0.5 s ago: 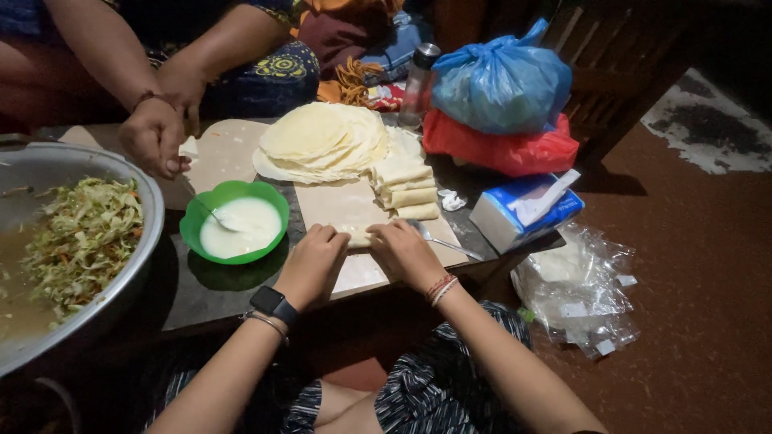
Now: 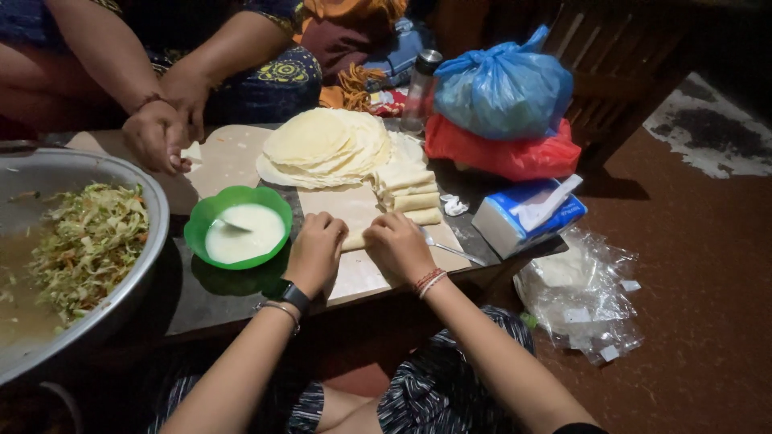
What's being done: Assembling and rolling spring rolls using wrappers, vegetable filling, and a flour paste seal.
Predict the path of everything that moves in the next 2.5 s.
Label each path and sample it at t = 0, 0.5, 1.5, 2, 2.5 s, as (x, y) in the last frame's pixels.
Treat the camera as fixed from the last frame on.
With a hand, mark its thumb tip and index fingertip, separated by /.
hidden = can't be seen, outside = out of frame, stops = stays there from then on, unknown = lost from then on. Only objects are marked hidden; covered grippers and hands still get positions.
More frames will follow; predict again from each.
rolled spring roll: (355, 241) (353, 236) (411, 161) (405, 167) (402, 168)
left hand: (343, 235)/(344, 234) (348, 243)/(344, 233) (358, 245)/(337, 210) stops
right hand: (370, 242)/(369, 237) (362, 242)/(363, 233) (421, 168)/(417, 159) (411, 168)/(410, 163) (414, 172)/(409, 169)

